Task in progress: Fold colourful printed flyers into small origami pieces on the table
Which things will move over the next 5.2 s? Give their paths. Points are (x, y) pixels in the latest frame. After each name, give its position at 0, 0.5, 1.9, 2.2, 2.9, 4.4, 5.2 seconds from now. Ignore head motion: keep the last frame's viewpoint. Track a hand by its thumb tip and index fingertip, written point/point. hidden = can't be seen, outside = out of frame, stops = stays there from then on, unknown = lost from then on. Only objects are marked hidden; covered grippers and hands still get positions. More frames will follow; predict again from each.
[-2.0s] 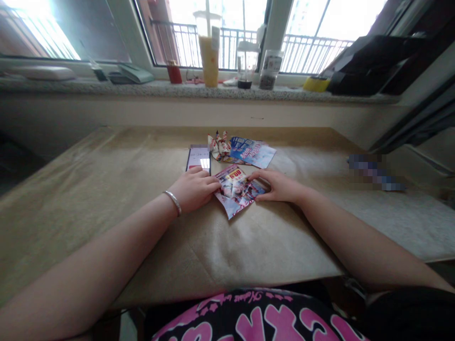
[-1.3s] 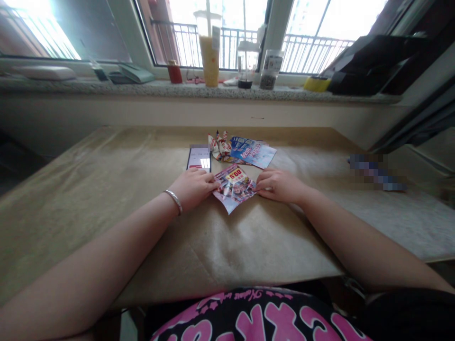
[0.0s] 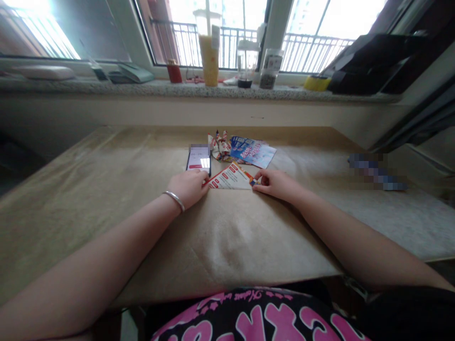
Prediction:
pink and red printed flyer: (232, 178) (233, 176) (239, 185) (239, 183) (237, 179) (234, 179) (230, 178)
left hand: (210, 184)/(205, 184) (207, 186)/(206, 184) (221, 196)/(224, 195) (219, 196)/(221, 194) (223, 195)/(223, 190) (228, 207)/(236, 201) (229, 203)/(236, 201)
right hand: (253, 188)/(255, 183) (259, 181)/(256, 181) (259, 186)/(249, 182) (261, 183)/(248, 179) (251, 188)/(246, 182) (250, 194)/(246, 196) (246, 191)/(244, 192)

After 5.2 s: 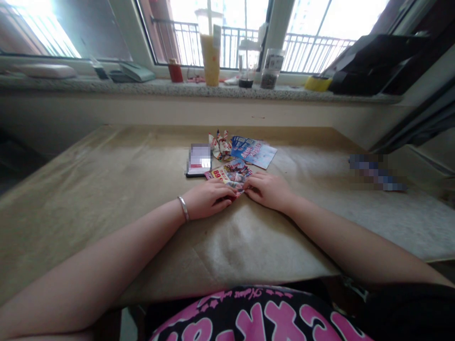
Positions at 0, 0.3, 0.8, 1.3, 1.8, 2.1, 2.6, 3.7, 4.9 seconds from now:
left hand: (230, 202)/(237, 201) (230, 201)/(239, 200) (235, 208)/(244, 201) (234, 210)/(243, 199) (232, 209)/(241, 195) (232, 209)/(241, 195) (232, 210)/(240, 197) (234, 209)/(244, 195) (237, 208)/(247, 198)
right hand: (247, 190)/(246, 191) (250, 186)/(248, 184) (253, 183)/(251, 183) (248, 181)/(250, 182) (248, 183)/(248, 183) (248, 185)/(246, 186) (246, 185)/(244, 186) (248, 169)/(253, 170) (248, 180)/(249, 168)

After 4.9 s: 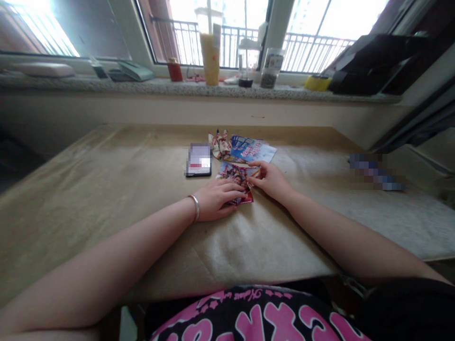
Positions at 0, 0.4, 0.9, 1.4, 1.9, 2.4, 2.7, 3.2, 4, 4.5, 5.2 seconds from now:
pink and red printed flyer: (237, 180) (237, 179) (236, 176) (232, 173) (232, 171) (228, 178) (229, 179) (231, 178) (232, 179) (232, 177) (230, 181)
left hand: (236, 208)/(247, 197) (237, 211)/(241, 188) (236, 196)/(239, 195) (234, 191)/(238, 190) (233, 188)/(237, 189) (235, 193)/(233, 158) (235, 194)/(236, 161) (235, 184)/(238, 166) (236, 184)/(238, 164) (227, 175)/(234, 166) (230, 174)/(233, 173)
right hand: (247, 179)/(248, 167) (247, 177)/(255, 165) (249, 173)/(257, 166) (247, 180)/(243, 181) (243, 185)/(240, 184) (243, 186)/(239, 186) (242, 187)/(237, 185) (245, 181)/(243, 182) (240, 182)/(241, 183) (244, 180)/(243, 181) (243, 187)/(238, 187)

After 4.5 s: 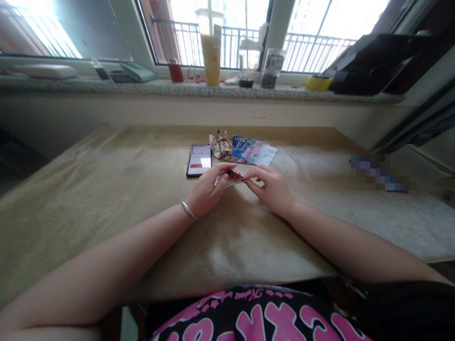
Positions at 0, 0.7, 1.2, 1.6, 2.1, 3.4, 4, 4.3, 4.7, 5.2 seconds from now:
pink and red printed flyer: (232, 177) (231, 181) (231, 181) (232, 181) (236, 176) (235, 175) (241, 182) (238, 183) (241, 180) (241, 186)
left hand: (227, 175)/(234, 167) (230, 175)/(233, 174) (245, 185)/(242, 180) (239, 179)/(239, 179) (241, 177)/(239, 178) (230, 164)/(223, 165) (230, 169)/(227, 169) (230, 167)/(226, 168) (233, 173)/(232, 170) (235, 172)/(233, 172)
right hand: (245, 181)/(244, 182) (243, 188)/(238, 187) (241, 184)/(244, 186) (239, 185)/(241, 179) (242, 179)/(240, 172) (248, 168)/(247, 165) (249, 168)/(251, 169) (248, 167)/(247, 167) (251, 168)/(251, 169) (245, 169)/(247, 172)

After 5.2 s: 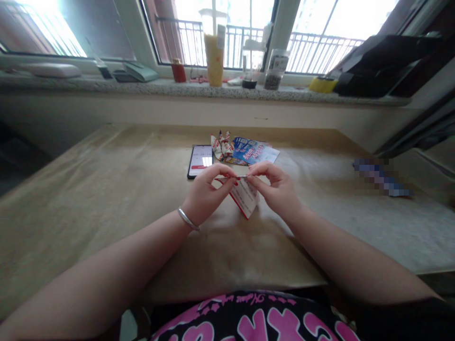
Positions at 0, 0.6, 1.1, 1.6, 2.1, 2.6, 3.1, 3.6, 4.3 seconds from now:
pink and red printed flyer: (243, 194) (246, 202) (245, 203) (243, 201) (241, 197) (242, 194) (241, 197) (242, 188) (240, 167)
left hand: (237, 180)/(235, 180) (237, 184)/(235, 188) (236, 186)/(234, 190) (232, 185)/(231, 188) (239, 186)/(232, 191) (235, 181)/(227, 187) (237, 184)/(229, 189) (232, 181)/(229, 182) (229, 172)/(228, 171)
right hand: (248, 178)/(249, 180) (244, 185)/(242, 186) (242, 187)/(241, 188) (245, 186)/(245, 187) (243, 187)/(242, 188) (249, 184)/(248, 183) (245, 184)/(246, 186) (251, 177)/(250, 180) (252, 179)/(252, 183)

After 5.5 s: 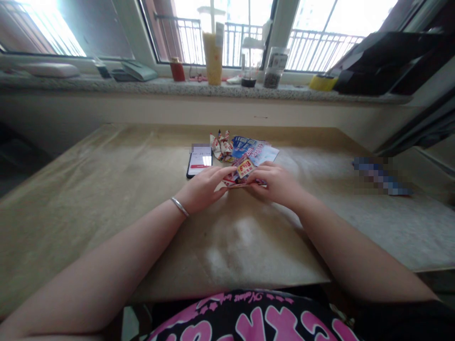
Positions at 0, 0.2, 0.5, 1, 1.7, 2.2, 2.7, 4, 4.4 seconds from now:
pink and red printed flyer: (241, 173) (239, 179) (240, 183) (239, 184) (237, 183) (237, 183) (237, 183) (238, 182) (236, 179)
left hand: (228, 188)/(235, 173) (228, 192)/(232, 181) (228, 197)/(232, 190) (237, 213)/(244, 202) (236, 214)/(248, 205) (238, 217)/(249, 207) (240, 216)/(250, 204) (240, 215)/(251, 204) (237, 208)/(247, 198)
right hand: (251, 184)/(248, 185) (253, 192)/(250, 194) (255, 196)/(251, 196) (258, 197)/(252, 194) (254, 189)/(253, 190) (257, 180)/(255, 180) (253, 179)/(253, 178) (249, 184)/(256, 183) (250, 178)/(252, 179)

